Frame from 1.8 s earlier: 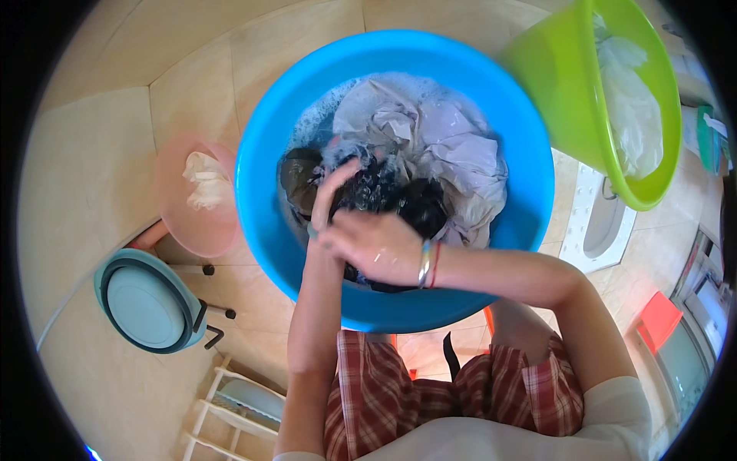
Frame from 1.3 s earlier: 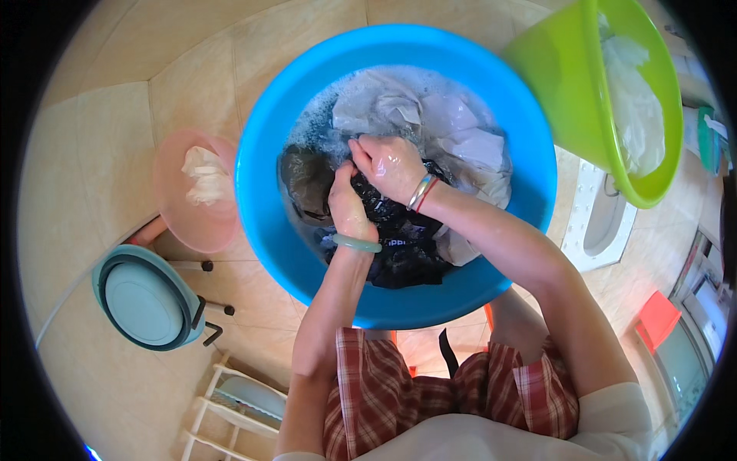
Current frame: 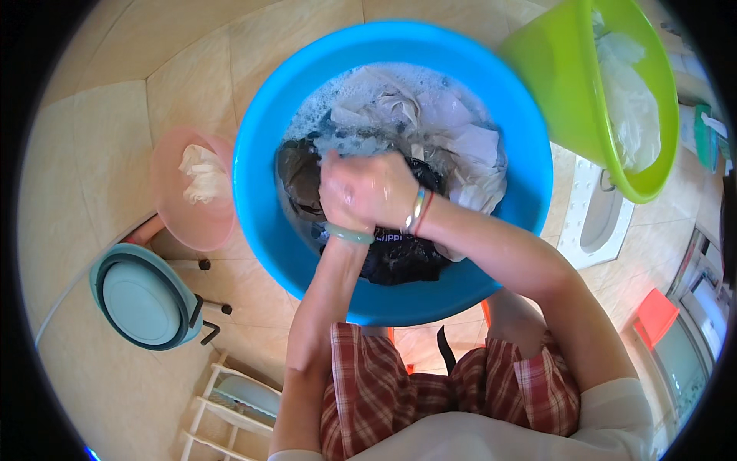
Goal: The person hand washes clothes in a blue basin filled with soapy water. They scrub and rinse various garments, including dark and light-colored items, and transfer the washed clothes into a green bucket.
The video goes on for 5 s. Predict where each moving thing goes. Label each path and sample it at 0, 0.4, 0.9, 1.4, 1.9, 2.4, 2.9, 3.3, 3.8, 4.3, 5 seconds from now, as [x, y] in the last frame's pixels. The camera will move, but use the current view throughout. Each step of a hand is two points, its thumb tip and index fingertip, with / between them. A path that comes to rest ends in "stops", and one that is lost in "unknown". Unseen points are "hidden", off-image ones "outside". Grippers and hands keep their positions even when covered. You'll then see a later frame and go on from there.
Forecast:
black garment: [397, 190] [397, 193] [380, 174] [397, 189] [407, 191] [374, 180] [395, 201] [415, 195] [375, 161] [357, 218] [385, 163]
left hand: [334, 156]/[345, 145] [339, 175]/[350, 179] [336, 144]/[336, 132] [311, 168]/[329, 152] [338, 180]/[353, 176] [328, 144]/[337, 135] [345, 165]/[355, 156] [341, 177]/[347, 184] [380, 201]/[376, 176] [399, 242]/[399, 188] [326, 213]/[330, 173]
right hand: [332, 177]/[346, 175] [330, 219]/[330, 216] [391, 141]/[393, 135] [312, 218]/[332, 213] [335, 196]/[341, 196] [380, 141]/[383, 133] [357, 137]/[368, 148] [340, 198]/[348, 195] [373, 239]/[352, 199] [415, 186]/[425, 178] [420, 217]/[428, 181]

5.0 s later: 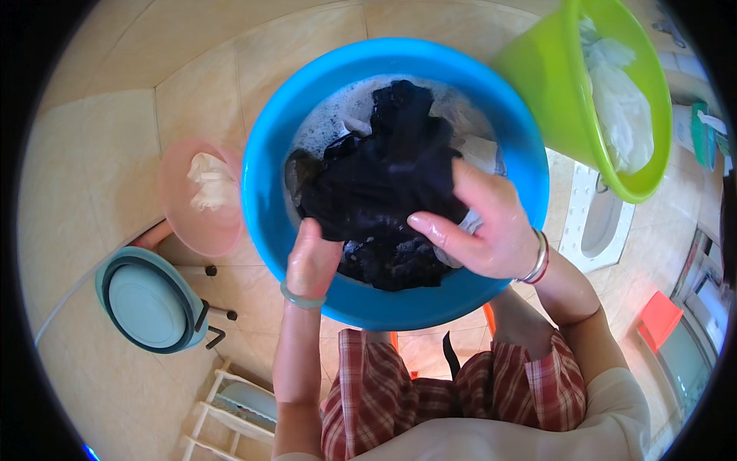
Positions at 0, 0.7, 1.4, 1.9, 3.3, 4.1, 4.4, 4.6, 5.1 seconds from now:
black garment: [386, 173] [369, 197] [349, 398] [368, 174] [392, 168] [380, 157] [362, 157] [386, 175] [393, 165]
left hand: [331, 220]/[334, 184] [318, 270]/[334, 268] outside/[192, 371] [378, 208]/[371, 195] [350, 168]/[370, 139] [373, 173]/[358, 165] [381, 188]/[346, 178] [407, 239]/[351, 215] [338, 184]/[383, 176]
right hand: [418, 220]/[424, 187] [374, 314]/[383, 285] outside/[579, 433] [405, 209]/[410, 193] [407, 165]/[402, 157] [419, 187]/[412, 166] [404, 216]/[397, 133] [396, 195]/[395, 123] [416, 217]/[419, 140]

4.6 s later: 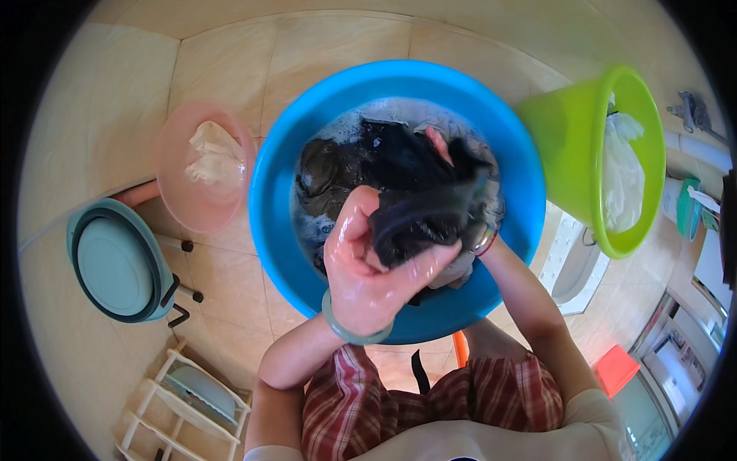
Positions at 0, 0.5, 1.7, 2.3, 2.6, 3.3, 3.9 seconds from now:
black garment: [417, 190] [424, 183] [431, 243] [426, 261] [438, 257] [419, 252] [410, 200]
left hand: [447, 251]/[403, 219] [359, 187]/[396, 191] [450, 235]/[442, 217] [423, 209]/[464, 221] [467, 255]/[454, 219] [441, 236]/[430, 220] [396, 186]/[428, 171]
right hand: [410, 211]/[423, 144] [434, 235]/[453, 166] [420, 187]/[415, 156] [494, 212]/[454, 190] [433, 192]/[415, 164] [393, 204]/[397, 187] [463, 227]/[465, 196]

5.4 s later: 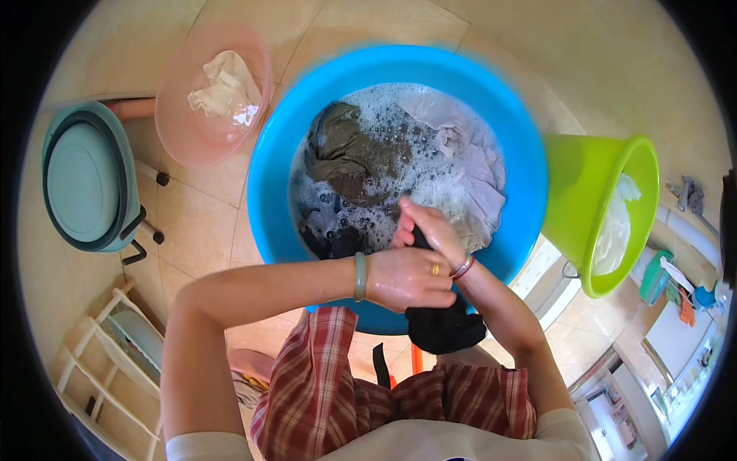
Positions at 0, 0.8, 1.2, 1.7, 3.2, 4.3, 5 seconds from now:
black garment: [441, 305] [503, 201] [558, 200] [644, 241] [613, 206] stops
black garment with white tag: hidden hidden hidden hidden [378, 249] [403, 148] [302, 191]
dark printed garment: [334, 234] [334, 234] [334, 234] [334, 234] [396, 267] [453, 159] [414, 146]
olive green garment: [348, 153] [348, 153] [348, 153] [348, 153] [364, 169] [344, 223] [353, 211]
pale lilac-grey garment: [470, 167] [470, 167] [470, 167] [470, 167] [466, 229] [440, 246] [486, 254]
left hand: [425, 301]/[445, 298] [362, 124]/[345, 108] [541, 141]/[525, 111] [672, 232]/[638, 185] [349, 246]/[371, 238] [393, 171]/[404, 128] [249, 199]/[257, 155]
right hand: [404, 197]/[410, 227] [528, 283]/[568, 292] [588, 282]/[614, 273] [668, 289]/[667, 282] [401, 234]/[398, 219] [363, 293]/[355, 280] [413, 201]/[417, 168]

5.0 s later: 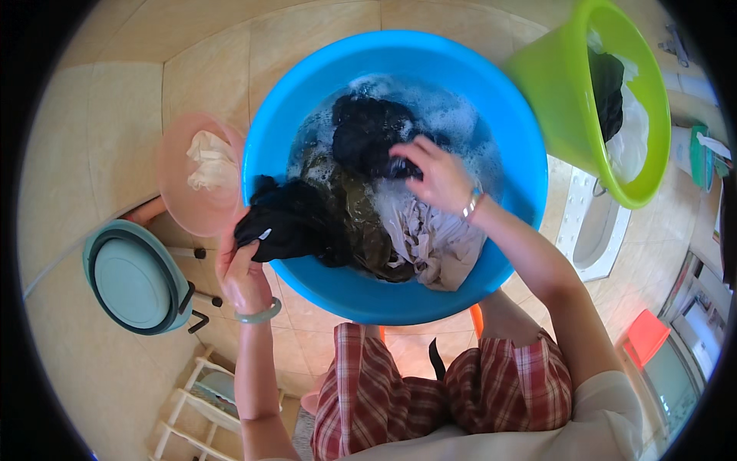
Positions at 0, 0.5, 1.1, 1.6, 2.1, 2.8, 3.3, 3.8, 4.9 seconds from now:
black garment with white tag: [294, 221] [280, 155] [395, 146] [399, 137] [388, 125] [378, 132] [392, 129] [396, 136] [415, 183]
dark printed garment: [374, 136] [398, 218] [407, 266] stops
left hand: [251, 246]/[243, 209] [256, 196]/[251, 140] [394, 185]/[397, 158] [338, 153]/[330, 143] [335, 131]/[313, 121] [318, 128]/[316, 122] [338, 162]/[322, 125] [394, 129]/[390, 111] [386, 171]/[411, 165]
right hand: [408, 185]/[397, 153] [409, 312]/[391, 293] [448, 151]/[447, 138] [492, 119]/[472, 124] [454, 122]/[476, 101] [439, 127]/[440, 100] [460, 130]/[472, 118] [413, 147]/[433, 141] [389, 166]/[401, 168]

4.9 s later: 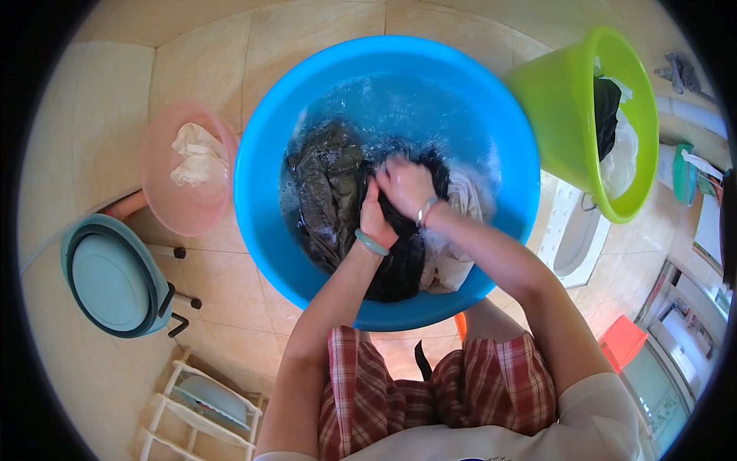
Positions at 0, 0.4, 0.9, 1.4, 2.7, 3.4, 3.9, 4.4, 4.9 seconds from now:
black garment with white tag: [403, 190] [399, 199] [401, 205] [403, 188] [402, 201] [402, 201] [404, 195] [401, 194] [387, 187]
left hand: [374, 177]/[399, 171] [372, 178]/[403, 173] [371, 179]/[402, 175] [368, 187]/[394, 183] [367, 181]/[398, 176] [371, 179]/[402, 176] [370, 183]/[398, 180] [365, 198]/[390, 192] [350, 196]/[377, 184]
right hand: [379, 172]/[390, 175] [378, 154]/[389, 155] [375, 166]/[384, 167] [371, 197]/[381, 199] [371, 172]/[381, 173] [377, 153]/[388, 150] [371, 182]/[381, 182] [370, 218]/[381, 218] [358, 217]/[371, 214]

